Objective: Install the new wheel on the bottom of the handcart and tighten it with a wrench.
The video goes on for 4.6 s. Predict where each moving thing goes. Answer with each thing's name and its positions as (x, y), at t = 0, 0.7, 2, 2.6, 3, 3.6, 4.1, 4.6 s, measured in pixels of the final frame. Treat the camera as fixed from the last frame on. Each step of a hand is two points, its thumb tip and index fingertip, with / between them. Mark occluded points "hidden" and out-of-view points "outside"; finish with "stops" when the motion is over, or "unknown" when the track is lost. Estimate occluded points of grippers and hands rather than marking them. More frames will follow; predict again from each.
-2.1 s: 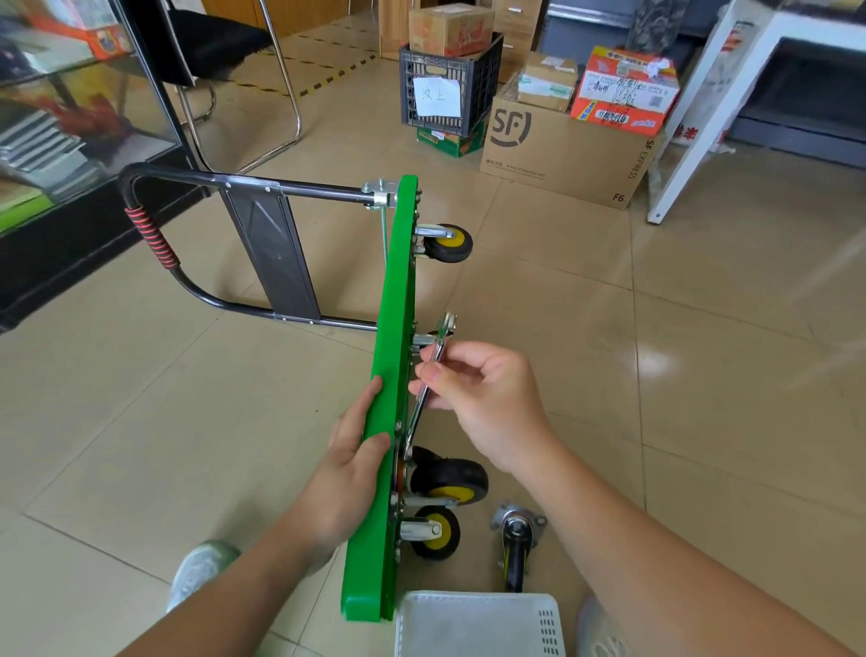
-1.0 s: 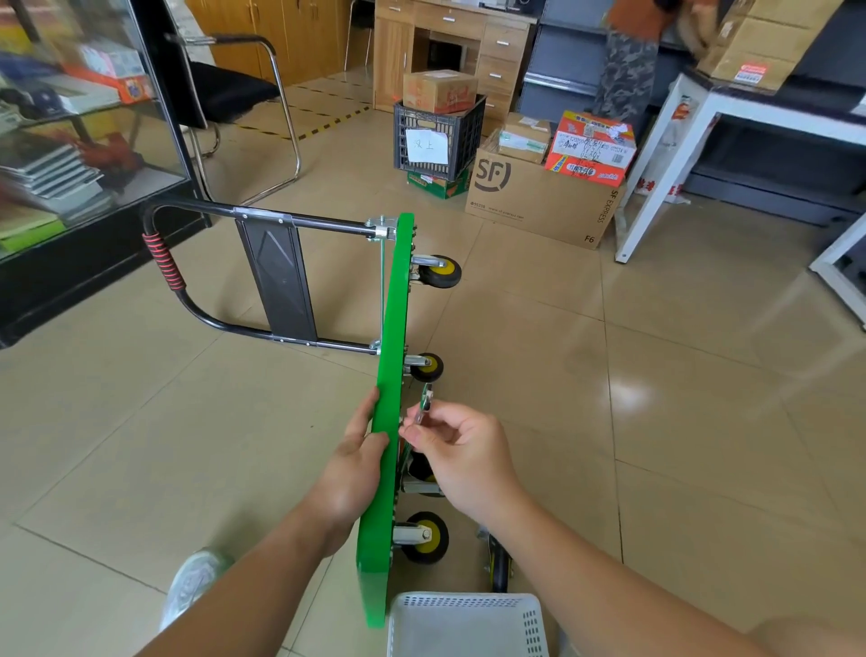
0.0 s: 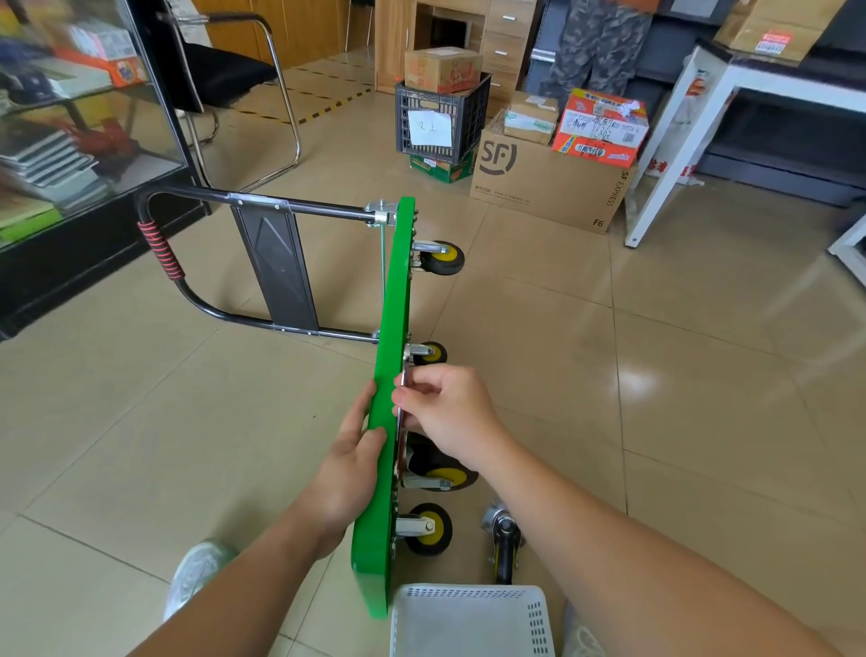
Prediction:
silver combination wrench: (403, 397) (427, 435) (415, 390) (414, 494) (412, 495) (417, 406) (424, 452) (398, 491)
right hand: (389, 390)/(383, 383) (424, 446)/(419, 431) (407, 389)/(408, 370) (418, 487)/(409, 467) (414, 486)/(407, 464) (410, 404)/(405, 392) (423, 453)/(421, 432) (413, 474)/(394, 464)

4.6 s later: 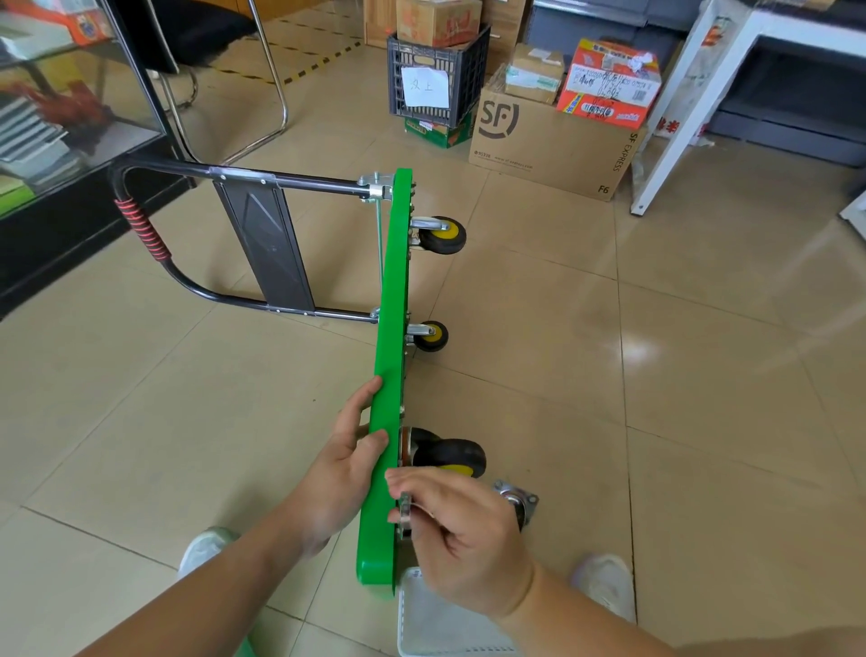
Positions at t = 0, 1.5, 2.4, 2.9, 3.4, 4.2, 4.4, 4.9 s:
silver combination wrench: (405, 507) (400, 515) (405, 401) (434, 456) (408, 477) (434, 434) (423, 483) (410, 425)
right hand: (420, 487)/(399, 477) (414, 499)/(397, 483) (395, 398)/(392, 383) (436, 463)/(431, 441) (412, 475)/(402, 459) (430, 447)/(428, 422) (425, 483)/(413, 463) (401, 427)/(393, 421)

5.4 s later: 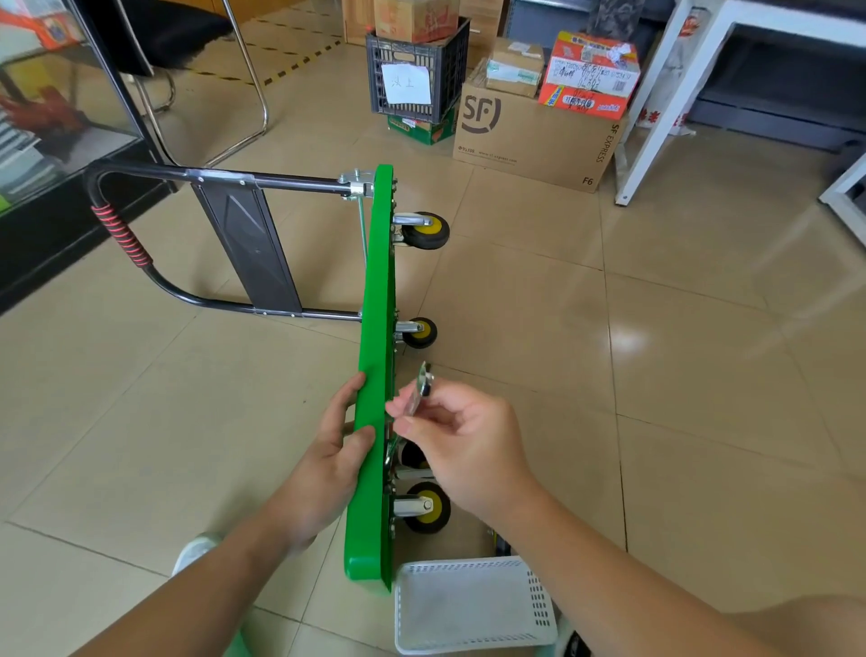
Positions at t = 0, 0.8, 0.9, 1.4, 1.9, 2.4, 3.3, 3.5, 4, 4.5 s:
silver combination wrench: (411, 409) (393, 508) (392, 508) (394, 487) (389, 436) (394, 407) (431, 383) (440, 346) (404, 349) (400, 351)
left hand: (371, 430)/(366, 373) (368, 426)/(370, 374) (369, 426)/(369, 375) (371, 429)/(366, 373) (383, 431)/(369, 372) (378, 421)/(369, 368) (369, 422)/(371, 370) (368, 415)/(371, 365) (368, 393)/(372, 349) (374, 392)/(375, 344)
right hand: (399, 422)/(396, 405) (402, 497)/(385, 481) (393, 500)/(387, 482) (396, 477)/(384, 471) (372, 446)/(368, 429) (376, 416)/(373, 401) (417, 380)/(417, 357) (427, 343)/(426, 320) (392, 350)/(388, 337) (387, 355)/(384, 339)

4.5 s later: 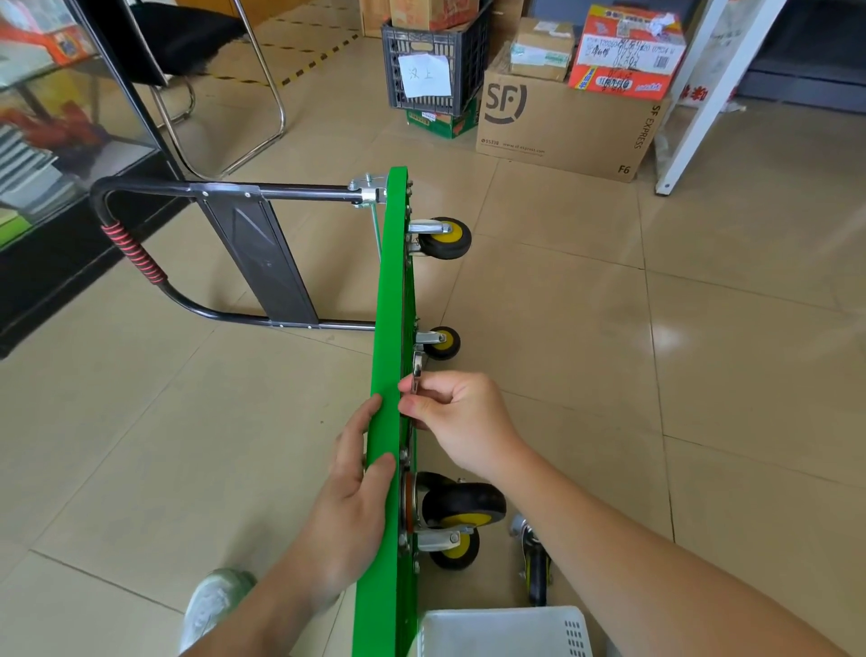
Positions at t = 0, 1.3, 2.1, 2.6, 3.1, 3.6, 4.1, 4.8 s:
silver combination wrench: (414, 397) (414, 398) (411, 408) (413, 407) (445, 402) (449, 572) (425, 601) (417, 645)
left hand: (384, 450)/(384, 393) (385, 452)/(379, 394) (387, 454)/(375, 395) (390, 455)/(379, 396) (377, 468)/(365, 412) (367, 511)/(380, 460) (367, 516)/(393, 477) (375, 500)/(382, 456)
right hand: (399, 401)/(395, 385) (404, 385)/(397, 383) (409, 392)/(401, 394) (408, 392)/(405, 395) (441, 382)/(437, 376) (445, 578)/(442, 564) (428, 579)/(407, 576) (438, 619)/(406, 605)

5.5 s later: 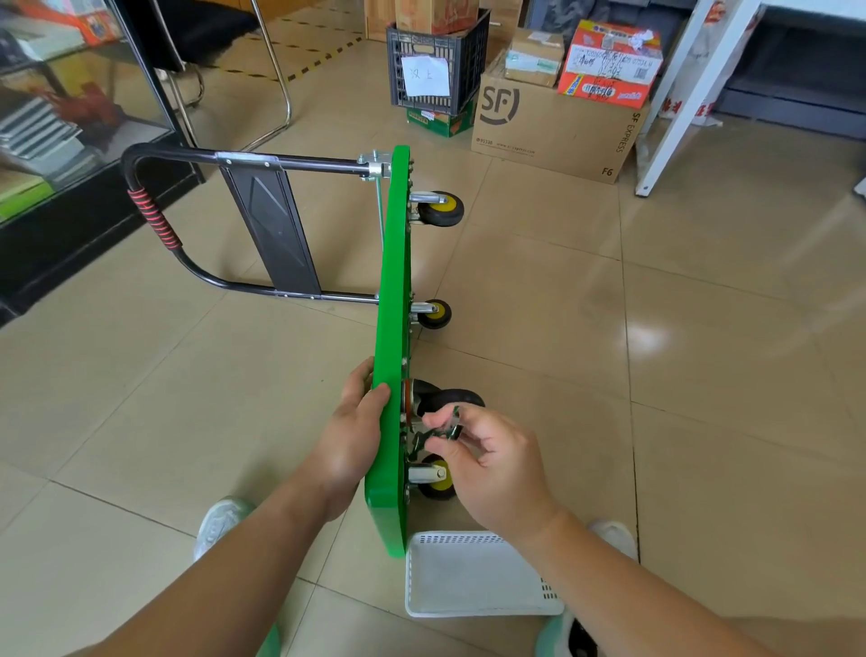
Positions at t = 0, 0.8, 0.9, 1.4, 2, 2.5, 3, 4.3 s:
silver combination wrench: (438, 432) (484, 497) (484, 494) (496, 462) (490, 439) (458, 465) (428, 484) (422, 505)
right hand: (437, 436)/(435, 421) (486, 496)/(490, 497) (499, 495)/(497, 490) (534, 493)/(516, 471) (482, 475)/(483, 495) (466, 487)/(452, 504) (435, 508)/(425, 520) (406, 510)/(399, 518)

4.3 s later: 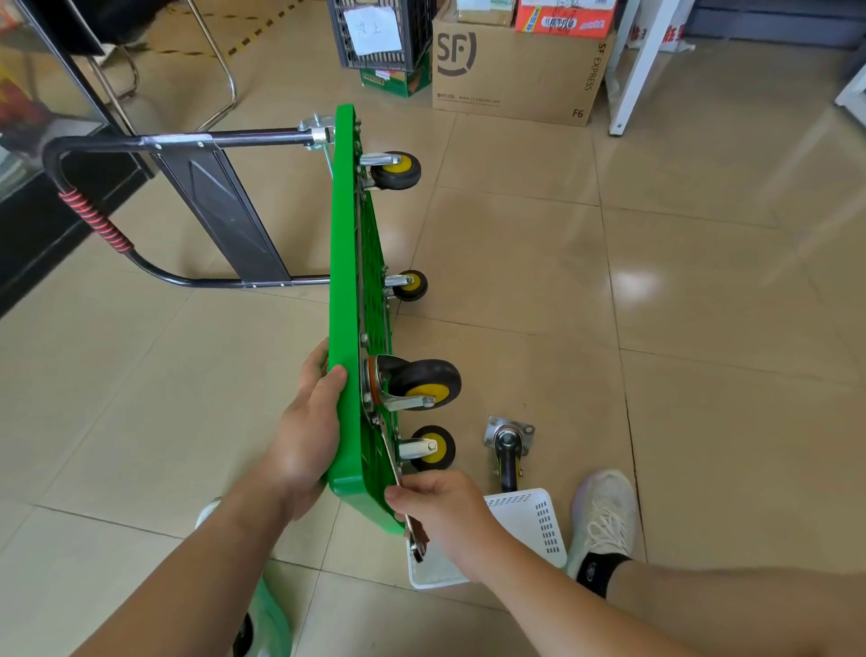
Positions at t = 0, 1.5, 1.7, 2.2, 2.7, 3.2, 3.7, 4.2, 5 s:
silver combination wrench: (399, 485) (395, 452) (392, 443) (392, 444) (391, 453) (392, 470) (398, 489) (402, 481) (397, 479)
right hand: (381, 492)/(377, 501) (399, 471)/(387, 457) (397, 463)/(386, 450) (401, 457)/(388, 445) (392, 470)/(383, 461) (383, 498)/(381, 476) (383, 501)/(374, 489) (398, 505)/(387, 482) (388, 500)/(376, 482)

